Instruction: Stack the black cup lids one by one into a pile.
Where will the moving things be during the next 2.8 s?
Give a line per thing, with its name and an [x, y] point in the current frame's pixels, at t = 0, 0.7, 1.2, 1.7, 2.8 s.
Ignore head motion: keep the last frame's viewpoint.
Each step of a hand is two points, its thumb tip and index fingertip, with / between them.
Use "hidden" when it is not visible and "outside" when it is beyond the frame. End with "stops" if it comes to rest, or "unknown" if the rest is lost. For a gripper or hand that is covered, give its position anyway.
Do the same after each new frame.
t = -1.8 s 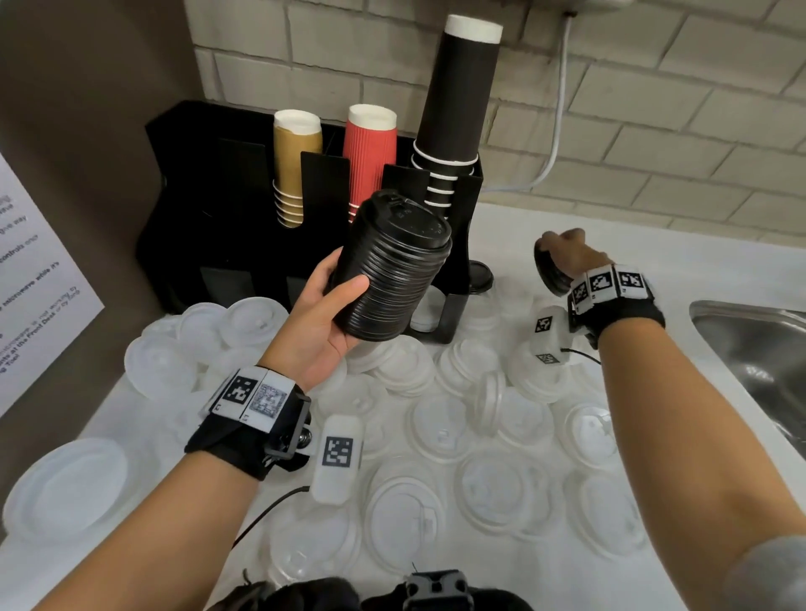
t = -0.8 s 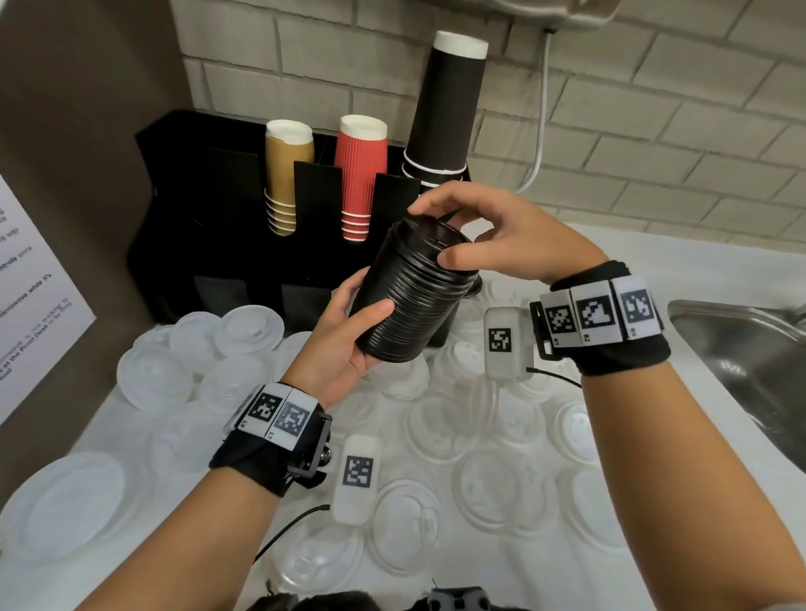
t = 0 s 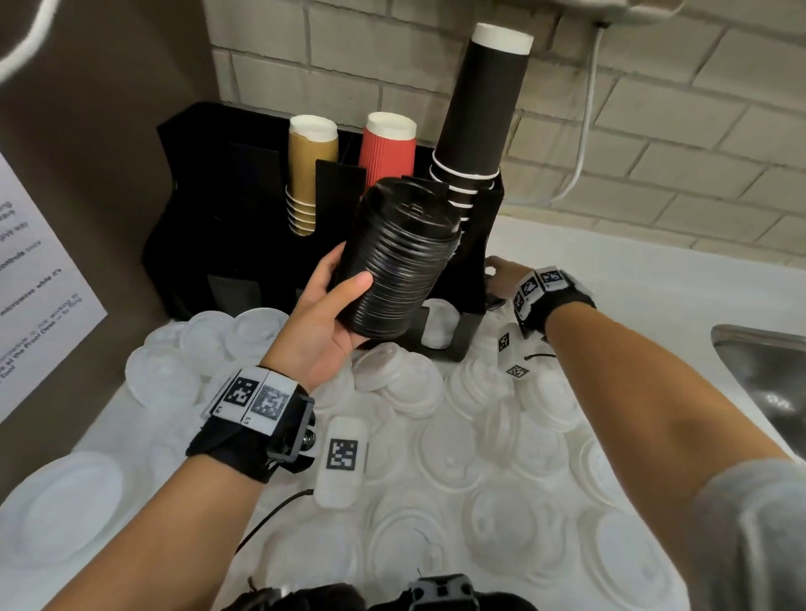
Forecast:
stack of black lids: [398, 258] [379, 255] [397, 296] [395, 336] [378, 327]
black cup lid: [494, 300] [497, 279] [498, 244] [441, 272] [421, 263]
left hand: [368, 277]/[359, 243] [349, 274]/[344, 242] [362, 316]/[358, 274] [370, 359]/[367, 302] [356, 342]/[354, 294]
right hand: [483, 282]/[481, 270] [486, 253]/[501, 241] [506, 246]/[520, 219] [425, 299]/[418, 257] [370, 311]/[380, 255]

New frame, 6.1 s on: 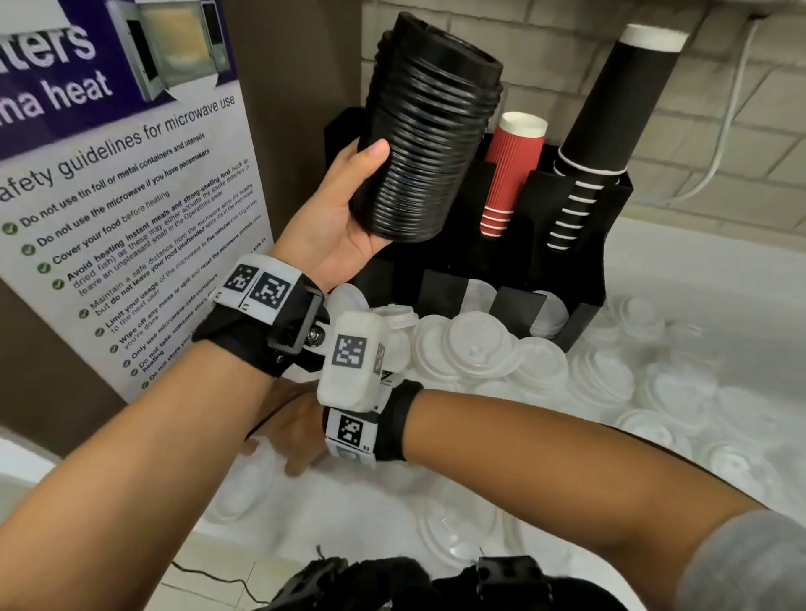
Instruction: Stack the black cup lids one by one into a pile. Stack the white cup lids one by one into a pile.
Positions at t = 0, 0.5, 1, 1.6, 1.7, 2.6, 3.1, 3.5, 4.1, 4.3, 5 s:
stack of black lids: hidden [414, 108] [405, 197] [438, 250] [426, 268] [292, 359] [285, 381] [286, 388] [262, 365] stops
wide white lid: hidden hidden [519, 329] hidden hidden [538, 344] [538, 344] [538, 344] hidden hidden hidden

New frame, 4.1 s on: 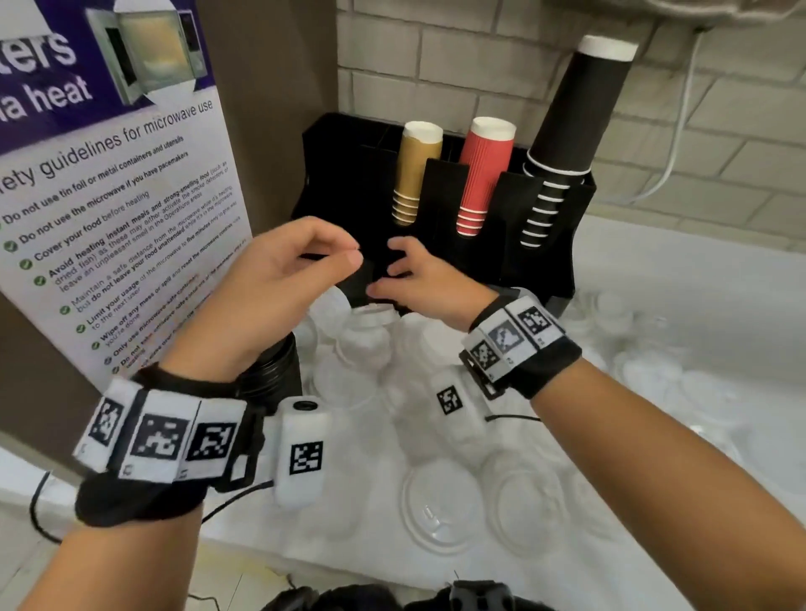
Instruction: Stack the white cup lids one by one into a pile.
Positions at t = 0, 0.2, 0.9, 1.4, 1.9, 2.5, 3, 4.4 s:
stack of white lids: hidden hidden hidden [454, 293] [415, 274] [409, 295] [395, 298] [397, 319]
left hand: [365, 256]/[364, 249] [402, 259]/[416, 261] [403, 289]/[418, 289] [407, 287]/[422, 287] [359, 243]/[414, 248] [397, 253]/[443, 254] [381, 250]/[422, 259] [396, 267]/[418, 264]
right hand: [362, 286]/[386, 243] [431, 223]/[437, 229] [444, 280]/[447, 276] [445, 271]/[455, 265] [443, 262]/[428, 253] [408, 317]/[412, 244] [412, 285]/[423, 232] [390, 339]/[394, 274]

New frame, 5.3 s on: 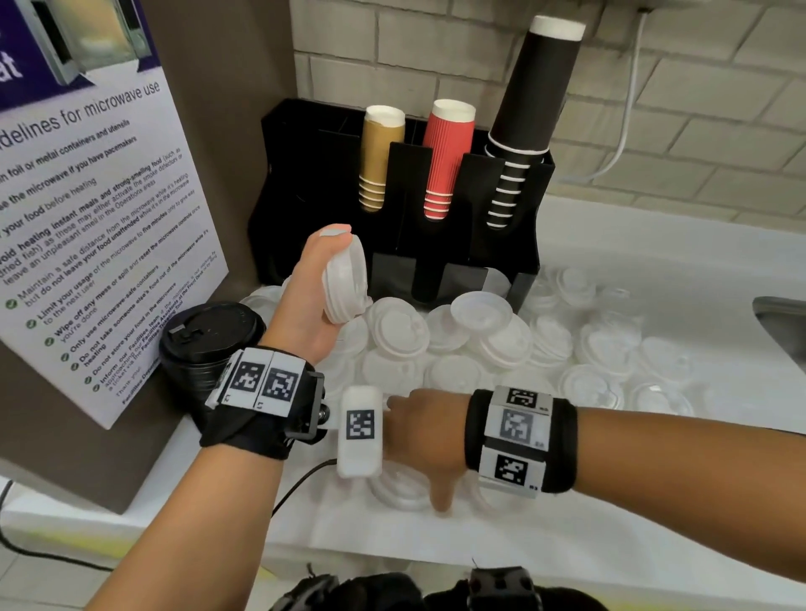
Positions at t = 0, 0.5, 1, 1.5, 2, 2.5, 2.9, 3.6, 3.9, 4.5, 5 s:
stack of white lids: [345, 278] [370, 307] [387, 296] [293, 249] [292, 252] [312, 260] [324, 270] [314, 266] [310, 261] [276, 257] [269, 249]
white cup lid: [405, 484] [408, 284] [398, 292] hidden hidden hidden hidden hidden hidden hidden hidden
white cup lid: hidden hidden hidden hidden hidden [380, 405] [369, 254] hidden hidden hidden hidden
left hand: [349, 237]/[354, 228] [377, 249]/[406, 258] [382, 242]/[418, 246] [280, 203]/[300, 211] [291, 214]/[310, 221] [305, 218]/[328, 221] [322, 228]/[361, 218] [304, 222]/[323, 217] [299, 224]/[312, 216] [260, 215]/[279, 210] [266, 217]/[275, 206]
right hand: [432, 505]/[352, 449] [407, 318]/[402, 245] [392, 330]/[382, 252] [391, 352]/[370, 319] [408, 383]/[358, 350] [393, 420]/[335, 380] [378, 288]/[366, 217] [355, 321]/[349, 241] [416, 396]/[364, 340] [339, 372]/[336, 339] [374, 374]/[344, 332]

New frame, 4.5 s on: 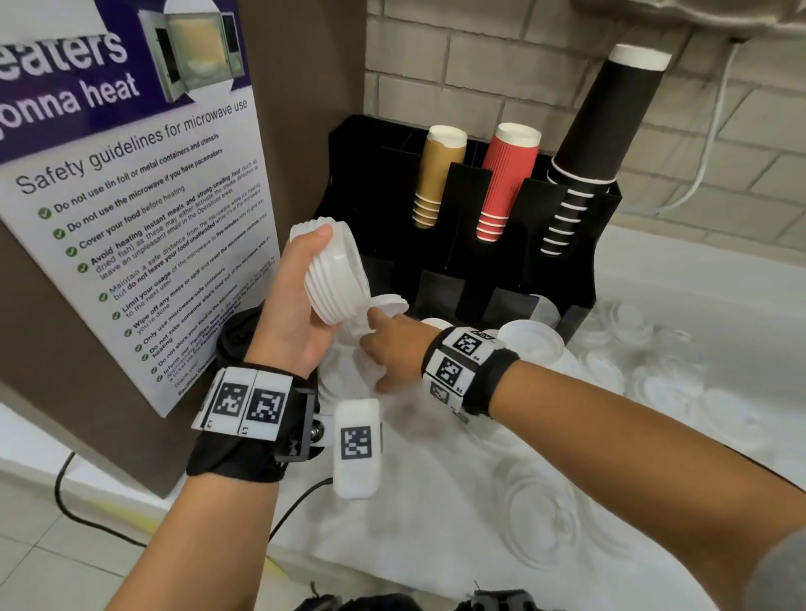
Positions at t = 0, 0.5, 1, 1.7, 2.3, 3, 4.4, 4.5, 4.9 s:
stack of white lids: [334, 271] [329, 263] [331, 268] [385, 303] [356, 290] [338, 277] [381, 295] [379, 294] [311, 244]
white cup lid: [345, 372] [345, 372] [332, 378] [428, 303] hidden hidden hidden hidden hidden
white cup lid: hidden hidden hidden hidden hidden [399, 343] [408, 294] [404, 293] hidden
left hand: [325, 230]/[340, 225] [330, 232]/[339, 222] [335, 242]/[343, 223] [393, 273]/[405, 259] [358, 262]/[362, 243] [335, 248]/[341, 232] [388, 270]/[389, 251] [386, 268]/[387, 248] [305, 212]/[326, 203]
right hand: [377, 387]/[377, 353] [412, 394]/[386, 348] [339, 397]/[321, 347] [429, 323]/[422, 259] [413, 274]/[406, 249] [402, 380]/[393, 322] [404, 325]/[408, 251] [398, 324]/[403, 250] [355, 283]/[351, 265]

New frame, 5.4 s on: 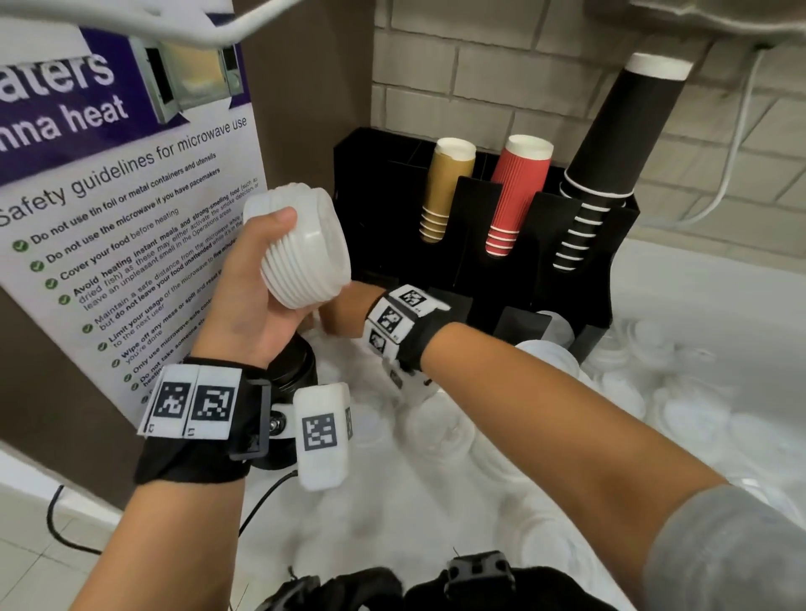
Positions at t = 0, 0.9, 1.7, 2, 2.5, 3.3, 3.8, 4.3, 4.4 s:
stack of white lids: [302, 246] [308, 242] [320, 242] [341, 253] [449, 306] [380, 285] [373, 294] stops
white cup lid: hidden hidden [324, 329] [409, 256] [486, 306] hidden hidden hidden hidden
left hand: [290, 214]/[319, 197] [298, 212]/[321, 194] [316, 212]/[343, 195] [338, 224]/[355, 201] [475, 287]/[464, 254] [384, 260]/[381, 234] [374, 274]/[375, 243] stops
right hand: [321, 315]/[318, 312] [325, 375]/[312, 324] [316, 344]/[314, 286] [389, 292]/[416, 228] [485, 329]/[492, 254] [472, 399]/[476, 395] [464, 426]/[424, 359] [439, 338]/[443, 323] [444, 377]/[456, 344]

